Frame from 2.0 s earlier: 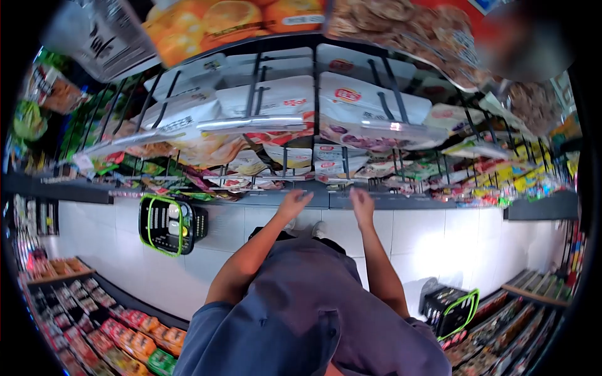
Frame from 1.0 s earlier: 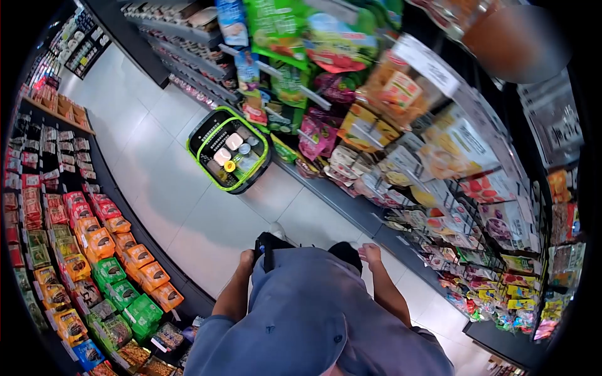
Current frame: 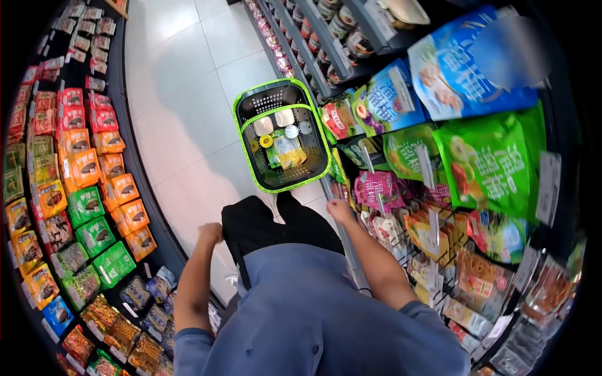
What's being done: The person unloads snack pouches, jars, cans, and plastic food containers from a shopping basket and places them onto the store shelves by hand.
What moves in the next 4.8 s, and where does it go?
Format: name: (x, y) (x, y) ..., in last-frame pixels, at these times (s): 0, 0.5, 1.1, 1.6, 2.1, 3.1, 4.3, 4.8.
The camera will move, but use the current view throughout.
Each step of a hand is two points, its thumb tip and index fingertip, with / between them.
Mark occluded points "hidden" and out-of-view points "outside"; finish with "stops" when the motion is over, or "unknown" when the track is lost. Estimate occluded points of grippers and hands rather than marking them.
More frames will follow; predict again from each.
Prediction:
clear jar with blue label and silver lid: (292, 132) (292, 132) (289, 130) (281, 144) (264, 155) (229, 136) (137, 28) outside
left hand: (217, 235)/(217, 232) (260, 215)/(260, 209) (240, 183)/(243, 181) (242, 180)/(244, 179) (253, 155)/(258, 161) (226, 158)/(224, 124) (130, 33)/(140, 27) outside
right hand: (328, 204)/(328, 207) (292, 155)/(294, 154) (284, 135)/(294, 124) (278, 140)/(286, 137) (273, 156)/(273, 143) (249, 133)/(240, 133) (143, 11)/(148, 15) outside

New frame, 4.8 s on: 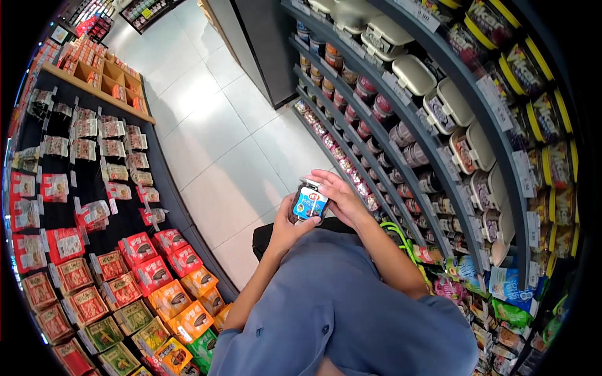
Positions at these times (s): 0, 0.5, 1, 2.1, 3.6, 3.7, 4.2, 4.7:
clear jar with blue label and silver lid: (309, 204) (316, 137) (294, 58) (306, 38) hidden hidden hidden hidden
left hand: (318, 220)/(304, 196) (319, 151)/(311, 130) (292, 71)/(288, 51) (310, 41)/(309, 29) (259, 119)/(252, 121) (237, 131)/(233, 135) (269, 174)/(269, 174) (291, 210)/(290, 205)
right hand: (321, 187)/(311, 176) (343, 125)/(317, 140) (306, 55)/(303, 60) (307, 35)/(313, 35) (309, 161)/(314, 164) (321, 190)/(320, 195) (304, 259)/(302, 258) (309, 282)/(307, 278)

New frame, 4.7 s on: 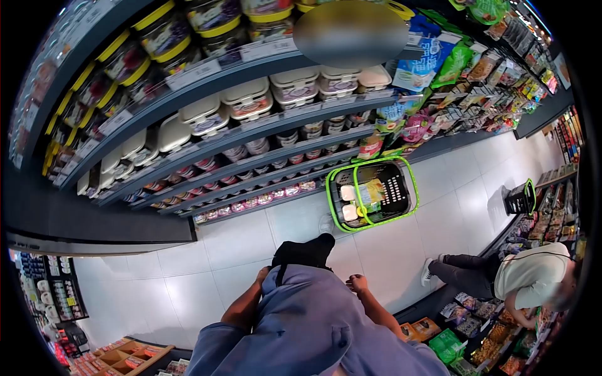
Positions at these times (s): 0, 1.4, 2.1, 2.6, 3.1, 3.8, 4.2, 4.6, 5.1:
yellow dried peach pouch: (370, 194) (370, 194) (368, 192) (370, 190) (396, 185) (436, 174) (435, 173) (449, 170) (487, 153)
left hand: (276, 271)/(273, 269) (376, 242)/(374, 238) (372, 240)/(372, 238) (370, 239)/(371, 237) (380, 238)/(373, 233) (440, 184)/(430, 176) (438, 195)/(429, 186) (450, 192)/(440, 183) (496, 173)/(486, 163)
right hand: (350, 276)/(347, 276) (391, 205)/(392, 205) (379, 199)/(378, 200) (380, 195)/(380, 196) (396, 195)/(397, 196) (453, 171)/(449, 161) (452, 192)/(446, 190) (467, 190)/(459, 187) (499, 171)/(493, 168)

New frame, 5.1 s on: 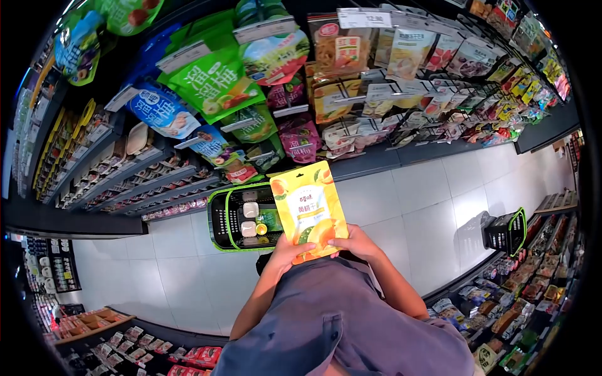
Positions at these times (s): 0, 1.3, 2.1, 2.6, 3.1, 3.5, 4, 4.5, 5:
yellow dried peach pouch: (309, 211) (352, 130) (348, 115) (347, 113) (343, 112) (339, 112) stops
left hand: (315, 246)/(310, 224) (347, 120)/(343, 120) (342, 105)/(331, 106) (341, 102)/(332, 102) (338, 97)/(328, 98) (334, 98)/(320, 104) (312, 218)/(310, 223) (322, 223)/(318, 225) (278, 240)/(278, 242)
right hand: (330, 243)/(326, 234) (371, 125)/(367, 127) (365, 106)/(363, 111) (364, 102)/(361, 107) (358, 101)/(358, 108) (358, 104)/(358, 106) (413, 198)/(413, 200) (361, 167)/(359, 170) (325, 215)/(327, 214)

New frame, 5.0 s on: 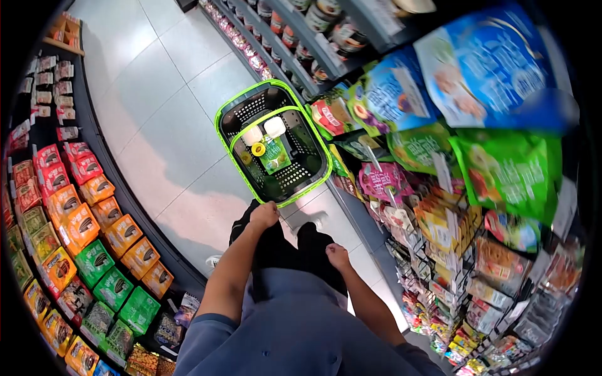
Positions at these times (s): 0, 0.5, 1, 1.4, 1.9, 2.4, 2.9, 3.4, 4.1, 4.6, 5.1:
plastic food tub with white lid: (275, 127) (275, 127) (276, 129) (279, 133) (280, 146) (272, 189) (314, 241) (308, 247) (207, 194) (125, 135) (130, 59)
left hand: (277, 212)/(274, 210) (272, 147)/(266, 146) (277, 129)/(269, 130) (277, 136)/(270, 137) (274, 146)/(276, 155) (260, 179)/(272, 193) (303, 227)/(315, 227) (291, 230)/(307, 225) (172, 168)/(199, 172) (104, 107)/(130, 116) (112, 45)/(132, 54)
right hand: (327, 248)/(327, 247) (297, 227)/(316, 218) (300, 224)/(315, 215) (299, 223)/(314, 212) (296, 221)/(313, 211) (289, 177)/(283, 184) (338, 242)/(321, 237) (341, 244)/(318, 235) (237, 187)/(221, 183) (136, 125)/(139, 133) (143, 44)/(143, 57)

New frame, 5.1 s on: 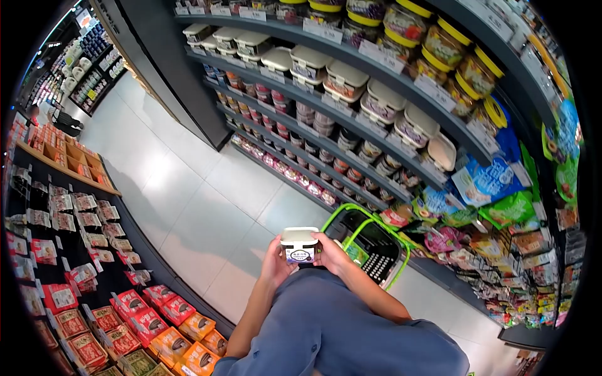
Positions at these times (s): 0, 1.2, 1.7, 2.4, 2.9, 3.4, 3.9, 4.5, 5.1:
plastic food tub with white lid: (300, 244) (243, 117) (226, 103) (270, 62) (269, 53) (274, 52) (274, 52) (274, 52) hidden
left hand: (278, 236)/(292, 238) (226, 108)/(234, 121) (210, 94)/(217, 106) (245, 57)/(254, 57) (248, 51)/(253, 56) (255, 48)/(263, 52) (253, 59)/(258, 57) (243, 214)/(238, 209) (273, 248)/(272, 248)
right hand: (313, 234)/(306, 239) (255, 106)/(254, 115) (236, 92)/(235, 102) (272, 71)/(285, 69) (266, 63)/(280, 58) (266, 64)/(288, 55) (265, 78)/(283, 65) (341, 249)/(338, 254) (335, 287)/(335, 289)

